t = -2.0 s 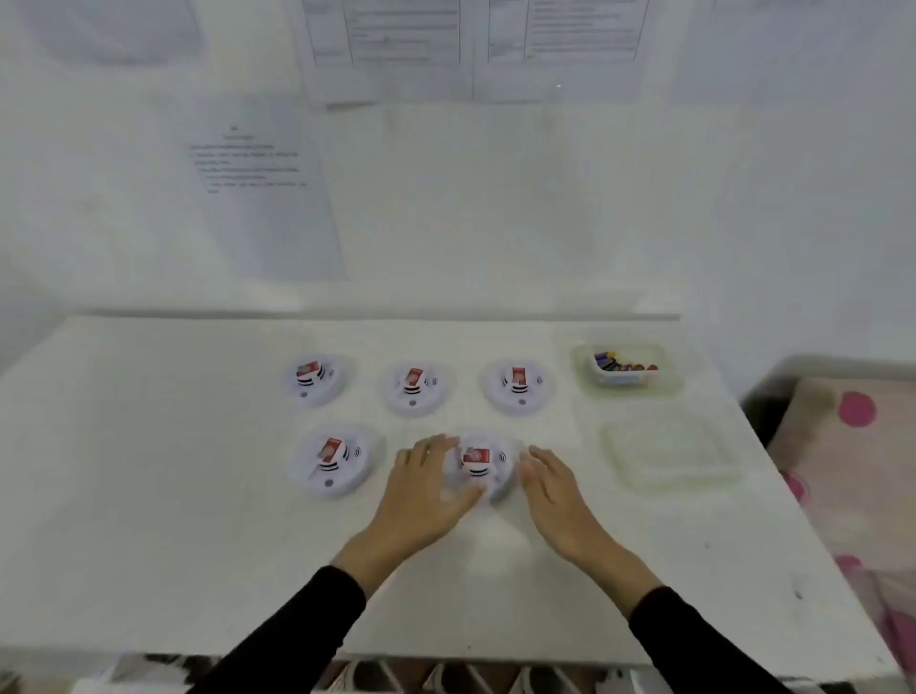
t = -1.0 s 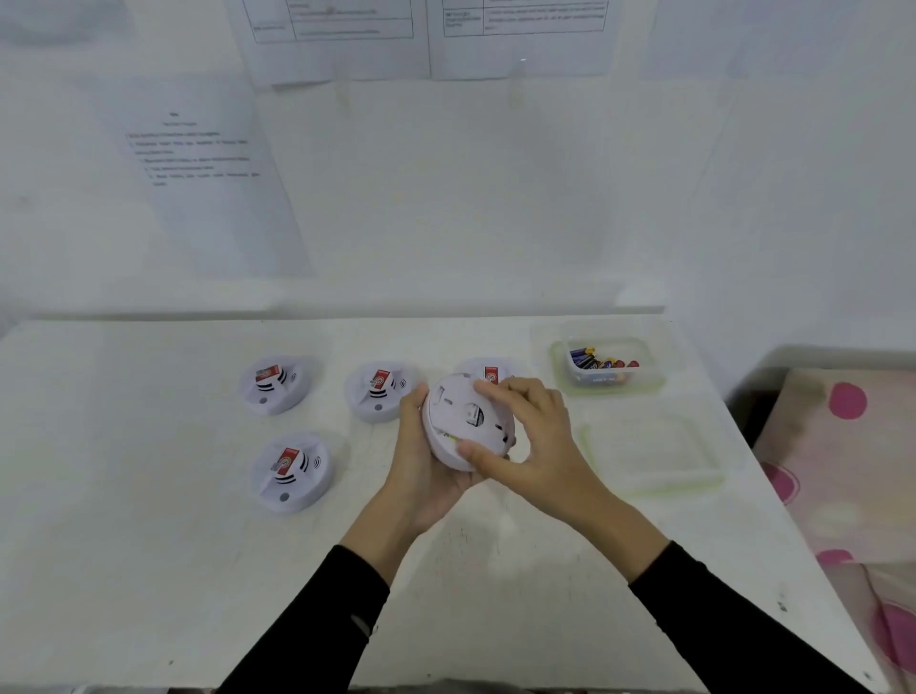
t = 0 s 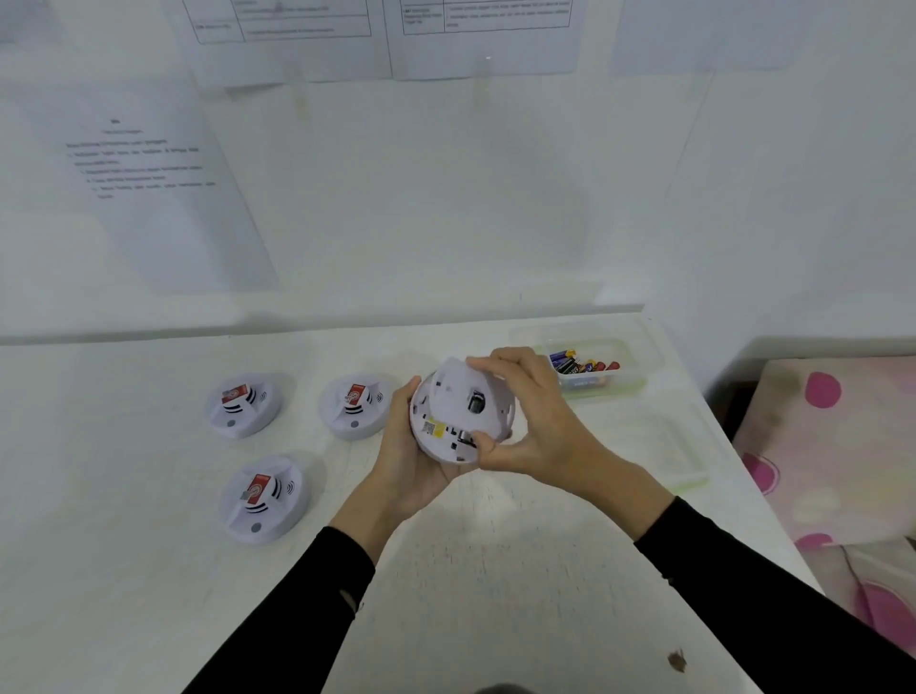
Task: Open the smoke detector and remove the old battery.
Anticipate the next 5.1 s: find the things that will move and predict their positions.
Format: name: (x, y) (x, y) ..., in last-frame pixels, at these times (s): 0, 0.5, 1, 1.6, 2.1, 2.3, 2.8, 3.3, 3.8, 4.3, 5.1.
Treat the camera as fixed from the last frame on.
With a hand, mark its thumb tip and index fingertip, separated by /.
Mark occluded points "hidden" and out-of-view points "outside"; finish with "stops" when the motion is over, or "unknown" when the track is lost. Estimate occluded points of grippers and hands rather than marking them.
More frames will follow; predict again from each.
round white smoke detector: (457, 421) (407, 414) (439, 425) (486, 418) (493, 403) (496, 406) (501, 406) (515, 414) (510, 414) (514, 411) (498, 418)
white plastic cover plate: (475, 401) (500, 521) (508, 519) stops
black AA battery: hidden (432, 414) (466, 425) (515, 423) (574, 386) (609, 445) (600, 463) stops
black AA battery: hidden (419, 412) (453, 423) (500, 418) (503, 405) (506, 407) (513, 407) (526, 414) (528, 417) (584, 375) (621, 463)
left hand: (428, 379)/(482, 380) (377, 390)/(422, 379) (407, 398)/(452, 378) (455, 388)/(495, 373) (464, 379)/(508, 367) (469, 381)/(510, 368) (476, 381)/(518, 375) (489, 383)/(533, 383) (481, 387)/(531, 386) (486, 382)/(537, 389) (463, 381)/(525, 396)
right hand: (474, 437)/(468, 362) (509, 550)/(496, 480) (505, 449)/(497, 427) (525, 391)/(524, 399) (587, 371)/(593, 370) (607, 427)/(610, 423) (603, 419)/(598, 419) (534, 439)/(532, 372) (529, 445)/(505, 406) (608, 374)/(595, 364) (618, 413)/(627, 449)

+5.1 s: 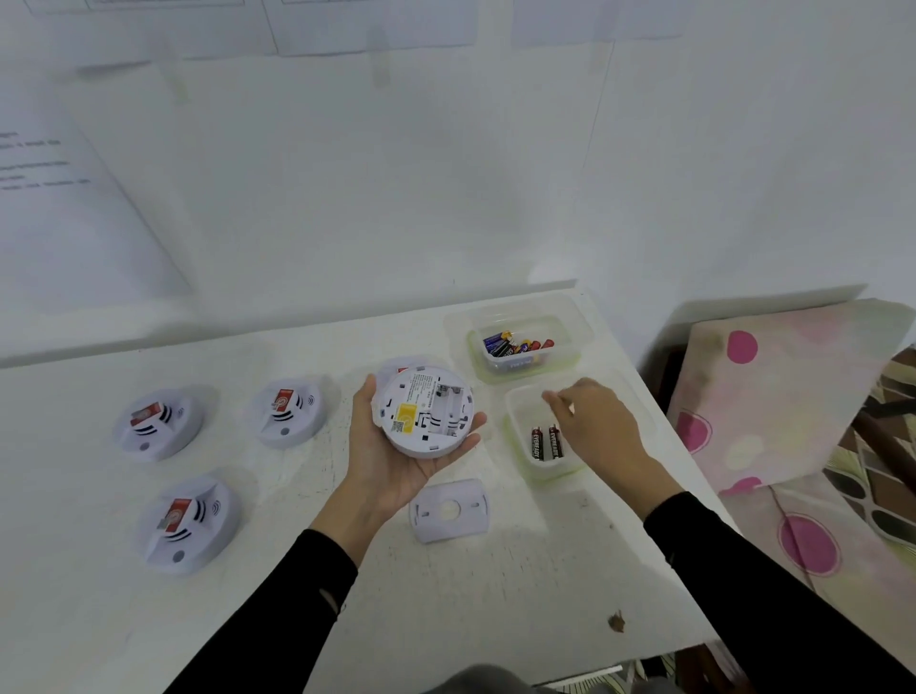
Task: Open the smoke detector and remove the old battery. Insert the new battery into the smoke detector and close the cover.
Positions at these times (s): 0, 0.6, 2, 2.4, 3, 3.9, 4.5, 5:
round white smoke detector: (426, 411) (375, 458) (404, 498) stops
round white smoke detector: (399, 371) (399, 371) (399, 371) (379, 369) (373, 351) (386, 355) (391, 363) (330, 353)
white plastic cover plate: (449, 511) (447, 507) (452, 483) stops
white plastic cover plate: hidden hidden hidden hidden (377, 347) (390, 350) (394, 358) (428, 354)
left hand: (389, 376)/(456, 384) (355, 445)/(365, 439) (371, 373)/(364, 365) (395, 328)/(392, 349) (358, 326)/(413, 332) (368, 324)/(412, 326) (374, 327)/(420, 335) (301, 336)/(357, 333)
right hand: (550, 391)/(561, 426) (458, 525)/(443, 494) (451, 379)/(443, 380) (430, 342)/(419, 326) (387, 383)/(385, 322) (413, 397)/(398, 328) (421, 400)/(398, 333) (449, 390)/(434, 337)

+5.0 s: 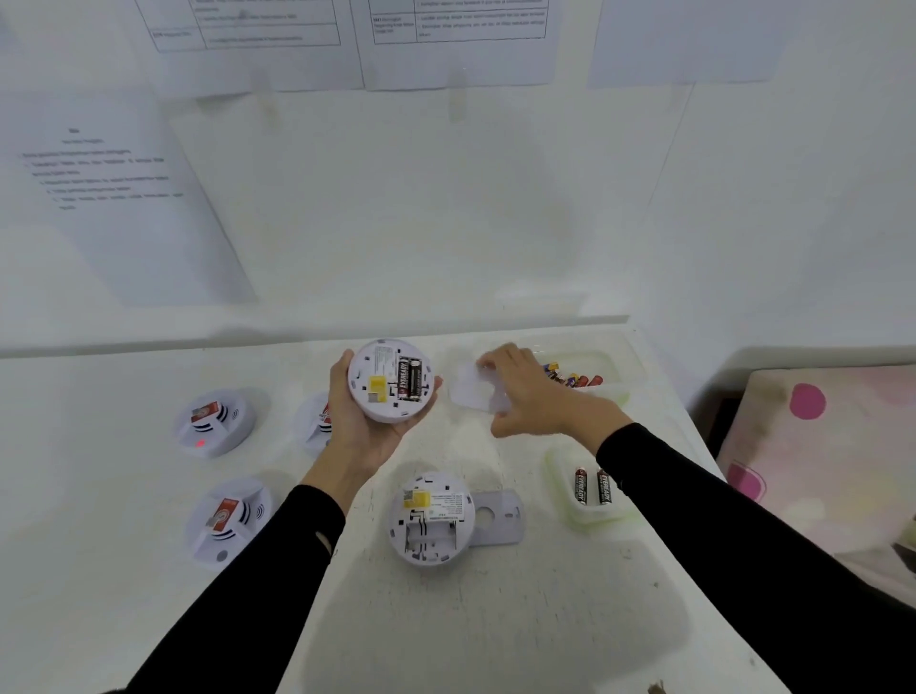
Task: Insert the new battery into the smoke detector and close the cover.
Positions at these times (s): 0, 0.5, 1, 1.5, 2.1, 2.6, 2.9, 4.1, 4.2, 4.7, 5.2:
round white smoke detector: (391, 379) (397, 383) (468, 389) (545, 407) (537, 407) (520, 402) (527, 403) (541, 411) (534, 407) (515, 399) (497, 395)
white plastic cover plate: (484, 388) (476, 425) (506, 425) (506, 425) (506, 425) (506, 425) (506, 425) (506, 425) (506, 425) hidden hidden
black AA battery: (415, 379) (421, 384) (495, 393) (574, 416) (594, 397) (598, 484) stops
black AA battery: (404, 378) (408, 382) (482, 390) (560, 411) (550, 409) (533, 402) (541, 404) (568, 413) (562, 414) (621, 423) (620, 486)
left hand: (357, 354)/(408, 355) (363, 355)/(417, 359) (440, 356)/(493, 357) (520, 364)/(562, 369) (509, 371)/(560, 379) (493, 369)/(543, 373) (500, 369)/(553, 374) (522, 368)/(566, 383) (516, 368)/(561, 381) (489, 359)/(537, 372) (497, 393)/(505, 375)
right hand: (494, 421)/(482, 365) (495, 450)/(476, 403) (523, 374)/(513, 367) (600, 398)/(581, 395) (599, 379)/(610, 378) (615, 459)/(618, 474) (561, 416)/(555, 374) (567, 434)/(559, 383) (557, 439)/(543, 389) (621, 405)/(623, 398) (612, 433)/(606, 438)

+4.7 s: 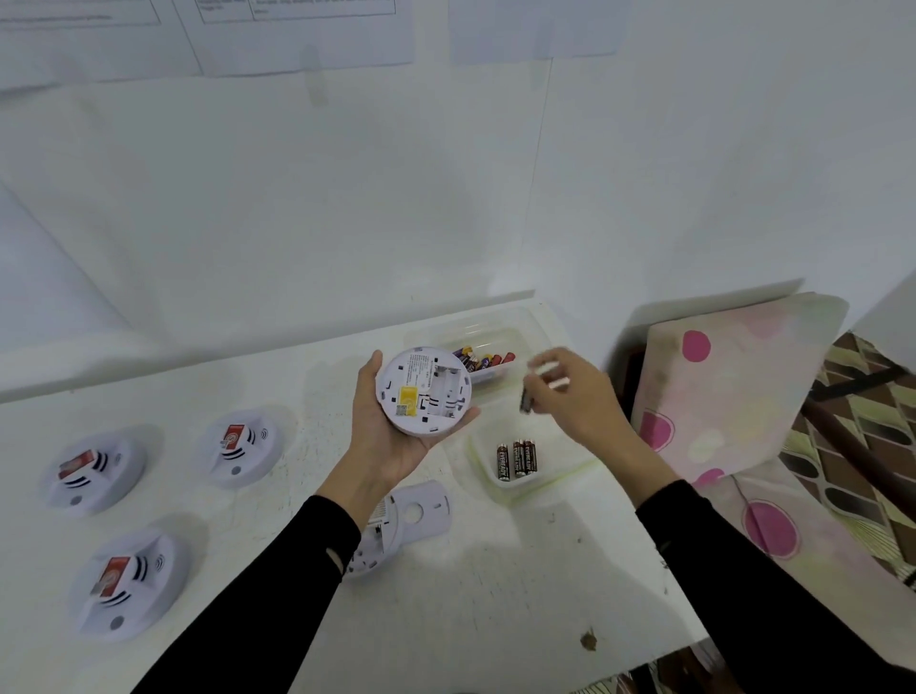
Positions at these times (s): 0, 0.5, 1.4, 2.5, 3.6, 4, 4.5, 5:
round white smoke detector: (424, 391) (406, 389) (358, 413) (335, 425) stops
round white smoke detector: (239, 446) (239, 446) (239, 446) (292, 418) (347, 423) (353, 434) (263, 438) (135, 473)
white plastic cover plate: hidden hidden (396, 423) (350, 445) (350, 445) (350, 445) (350, 445) hidden
white plastic cover plate: hidden hidden hidden (291, 412) (348, 420) (355, 431) (286, 380) (256, 443)
black AA battery: (527, 396) (539, 455) stops
black AA battery: hidden hidden hidden hidden hidden hidden (294, 433) (163, 463)
black AA battery: hidden hidden hidden hidden hidden hidden (281, 433) (147, 467)
left hand: (391, 354)/(444, 359) (404, 387)/(413, 367) (348, 394)/(345, 409) (246, 411)/(301, 384) (302, 388)/(349, 365) (318, 390)/(370, 385) (215, 402)/(277, 386) (60, 450)/(131, 422)
right hand: (526, 378)/(526, 372) (524, 406)/(520, 412) (420, 421)/(406, 422) (301, 447)/(309, 384) (342, 457)/(343, 380) (379, 462)/(337, 393) (308, 424)/(277, 346) (265, 468)/(247, 415)

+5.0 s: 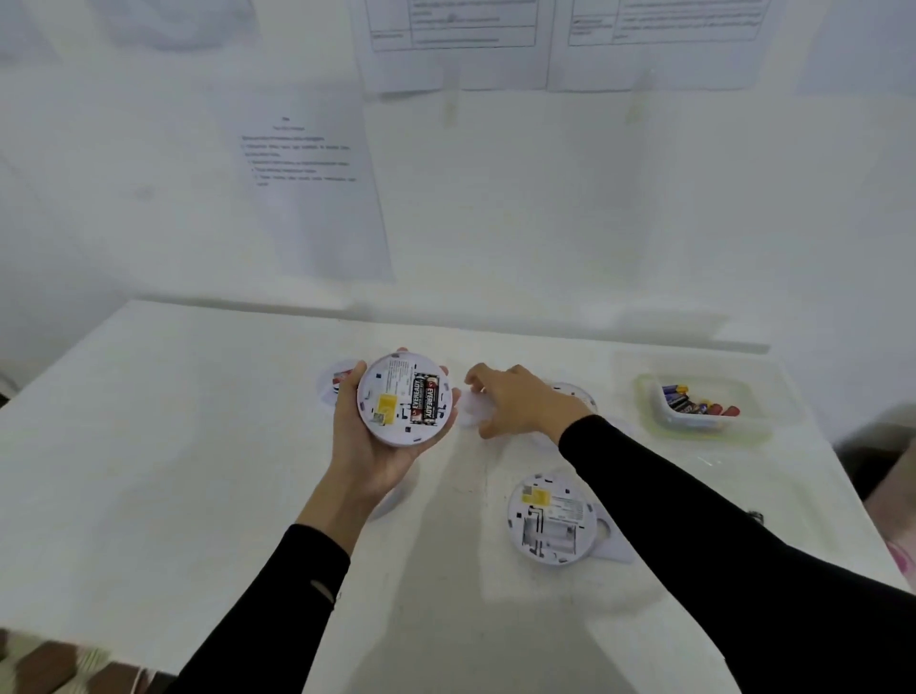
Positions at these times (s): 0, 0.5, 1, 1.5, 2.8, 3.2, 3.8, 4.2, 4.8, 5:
round white smoke detector: (405, 399) (435, 401) (583, 416) (648, 425) (702, 436) (698, 436) (667, 431) (635, 423) (448, 391) (442, 387)
black AA battery: (431, 399) (462, 402) (596, 418) (658, 430) hidden hidden (771, 530) stops
black AA battery: (418, 398) (449, 400) (585, 413) (639, 424) (681, 434) (689, 446) (732, 481) (725, 486) (715, 492) (715, 492)
left hand: (374, 364)/(415, 359) (403, 364)/(448, 357) (542, 365)/(582, 364) (599, 374)/(636, 376) (639, 386)/(693, 400) (632, 386)/(687, 398) (606, 380)/(657, 397) (593, 400)/(609, 389) (431, 384)/(426, 397) (433, 385)/(426, 396)
right hand: (477, 431)/(470, 381) (525, 373)/(507, 363) (635, 406)/(610, 397) (665, 410)/(677, 411) (686, 462)/(692, 410) (691, 466)/(667, 415) (746, 467)/(753, 481) (716, 440)/(711, 453) (499, 433)/(482, 422) (498, 437)/(480, 427)

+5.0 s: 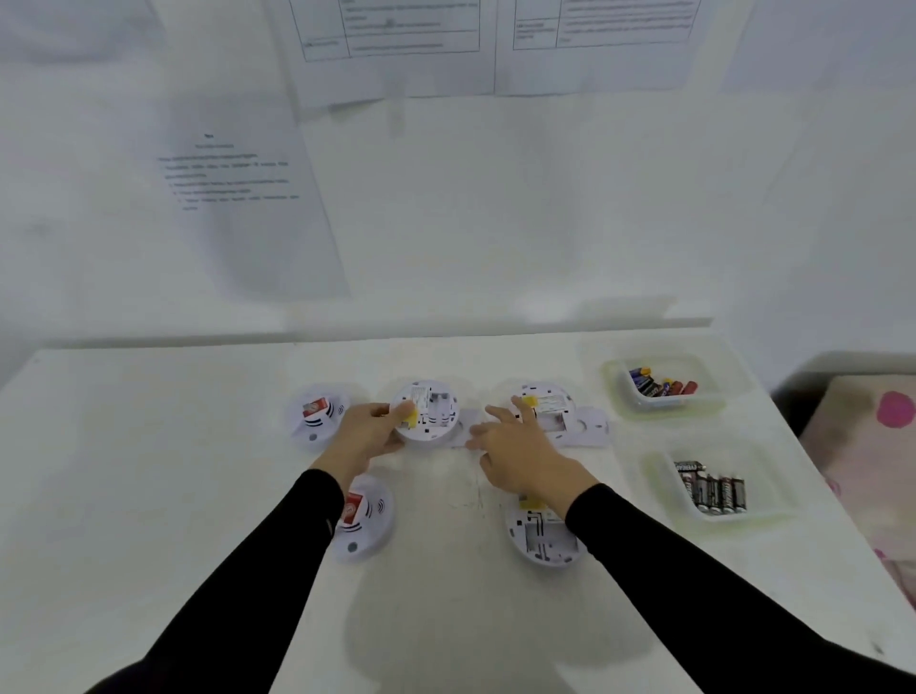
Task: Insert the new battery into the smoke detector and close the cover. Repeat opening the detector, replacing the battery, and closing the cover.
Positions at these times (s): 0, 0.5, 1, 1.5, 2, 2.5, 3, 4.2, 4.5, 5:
round white smoke detector: (426, 411) (454, 429) stops
round white smoke detector: (319, 415) (324, 410) (388, 400) (583, 436) (658, 457) (592, 435) (621, 451) (646, 439) (629, 436) (652, 442)
white plastic cover plate: hidden hidden (392, 396) (596, 438) (675, 457) (686, 571) (679, 606) stops
blue and yellow AA battery: hidden hidden hidden hidden hidden (614, 434) (646, 453) (734, 409) (692, 481) hidden
left hand: (411, 404)/(404, 414) (356, 408)/(300, 388) (353, 370)/(407, 358) (545, 393)/(595, 390) (625, 407)/(672, 413) (564, 403)/(595, 396) (583, 416)/(630, 405) (609, 403)/(646, 392) (595, 404)/(630, 392) (614, 404)/(662, 395)
right hand: (486, 448)/(464, 438) (479, 429)/(463, 417) (404, 422)/(420, 367) (599, 477)/(586, 392) (675, 492)/(657, 415) (700, 607)/(667, 524) (714, 532)/(696, 515) (751, 401)/(752, 392) (703, 467)/(695, 456) (686, 471)/(671, 418)

